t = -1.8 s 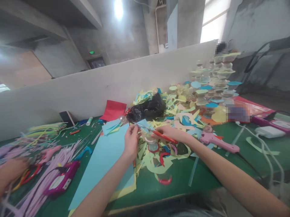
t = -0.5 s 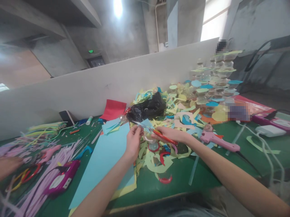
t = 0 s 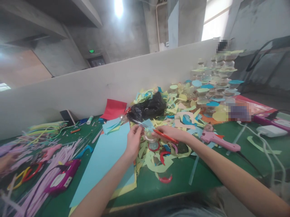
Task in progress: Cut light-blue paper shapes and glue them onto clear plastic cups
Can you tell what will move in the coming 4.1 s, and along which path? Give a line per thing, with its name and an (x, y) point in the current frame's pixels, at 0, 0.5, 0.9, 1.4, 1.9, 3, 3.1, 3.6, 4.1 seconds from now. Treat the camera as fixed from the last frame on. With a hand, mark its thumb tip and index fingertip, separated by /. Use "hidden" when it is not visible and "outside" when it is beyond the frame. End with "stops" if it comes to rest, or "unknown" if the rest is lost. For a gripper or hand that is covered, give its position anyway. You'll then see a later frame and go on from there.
red-handled scissors: (158, 132) (163, 119) (167, 118) (165, 126) (164, 131) stops
light-blue paper circle: (146, 125) (140, 123) (141, 122) (142, 121) (143, 120) (150, 123) (150, 123) (151, 125) (152, 132)
left hand: (142, 125)/(143, 128) (138, 119)/(137, 122) (153, 119)/(150, 115) (150, 125)/(148, 125) (144, 122)/(142, 121) (145, 120)/(145, 119) (145, 120)/(145, 121) (144, 121)/(144, 120) (146, 130)/(147, 130)
right hand: (151, 137)/(160, 138) (155, 120)/(165, 127) (160, 117)/(169, 123) (165, 127)/(169, 128) (159, 121)/(159, 122) (154, 124)/(158, 135) (154, 121)/(159, 132) (156, 118)/(164, 127) (155, 127)/(166, 133)

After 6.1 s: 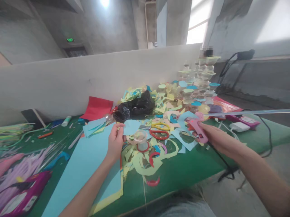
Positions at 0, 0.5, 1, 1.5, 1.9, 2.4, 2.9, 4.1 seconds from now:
light-blue paper circle: (131, 127) (131, 127) (151, 132) (138, 123) (122, 125) (121, 125) (122, 125) (124, 126)
pink hot glue gun: (197, 127) (182, 129) (181, 129) (181, 129) (166, 130) (153, 128) (154, 128) (167, 132)
light-blue paper offcut ring: (186, 130) (175, 136) (175, 154) stops
left hand: (123, 128)/(124, 127) (122, 129)/(124, 128) (148, 141)/(154, 135) (132, 128)/(137, 121) (115, 126)/(119, 125) (115, 127)/(118, 126) (116, 127)/(119, 126) (119, 128)/(122, 127)
right hand: (196, 123)/(190, 130) (178, 138)/(187, 150) unknown

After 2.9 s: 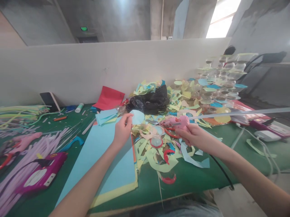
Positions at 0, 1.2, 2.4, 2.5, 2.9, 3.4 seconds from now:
pink hot glue gun: (179, 123) (192, 129) (187, 133) (187, 133) (187, 133) (195, 130)
right hand: (175, 129)/(186, 140) (189, 137)/(204, 153) (184, 142)/(196, 155) (183, 142)/(197, 155) (184, 142)/(198, 155) (191, 138)/(205, 152)

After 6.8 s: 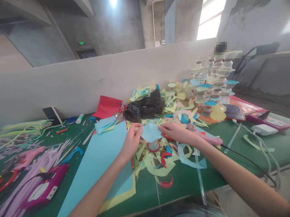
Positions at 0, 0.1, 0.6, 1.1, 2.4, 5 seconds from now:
light-blue paper circle: (151, 132) (151, 133) (151, 133) (152, 134) (152, 135) (146, 135)
left hand: (142, 127)/(143, 128) (143, 128)/(143, 129) (143, 129)/(143, 130) (143, 130)/(143, 132) (145, 131)/(145, 133) (135, 127)/(138, 130)
right hand: (158, 127)/(168, 132) (158, 128)/(168, 133) (158, 129)/(168, 134) (159, 130)/(167, 135) (158, 131)/(167, 136) (150, 154)/(143, 132)

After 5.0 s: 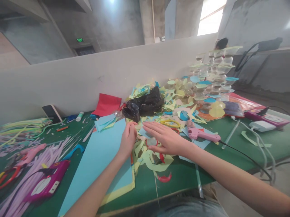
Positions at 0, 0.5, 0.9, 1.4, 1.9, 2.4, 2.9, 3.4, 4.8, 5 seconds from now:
red-handled scissors: (167, 124) (167, 124) (167, 124) (167, 124) (167, 124) (167, 124) (164, 130) (163, 129) (160, 128) (159, 129)
light-blue paper circle: (145, 132) (145, 132) (145, 131) (145, 131) (149, 130) (152, 129) (150, 129) (143, 123) (131, 122) (133, 122)
clear plastic cup: (151, 142) (151, 142) (151, 142) (151, 142) (151, 142) (153, 139) (153, 139) (147, 132) (133, 131) hidden
right hand: (148, 150)/(142, 129) (148, 150)/(141, 129) (149, 150)/(142, 129) (149, 145)/(143, 131) (162, 121)/(155, 110) (166, 115)/(160, 111) (168, 127)/(167, 128) (166, 128)/(167, 127) (157, 135)/(167, 144) (156, 134)/(167, 143)

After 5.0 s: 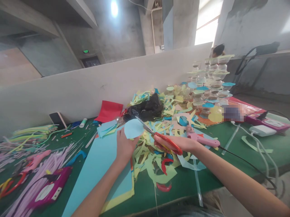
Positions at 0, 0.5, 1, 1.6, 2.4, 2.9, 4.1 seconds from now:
left hand: (139, 134)/(133, 128) (138, 134)/(133, 128) (140, 135)/(137, 132) (141, 136)/(139, 134) (140, 137)/(138, 135) (141, 137)/(139, 134) (141, 134)/(138, 128)
right hand: (154, 140)/(165, 149) (154, 136)/(166, 146) (153, 137)/(163, 144) stops

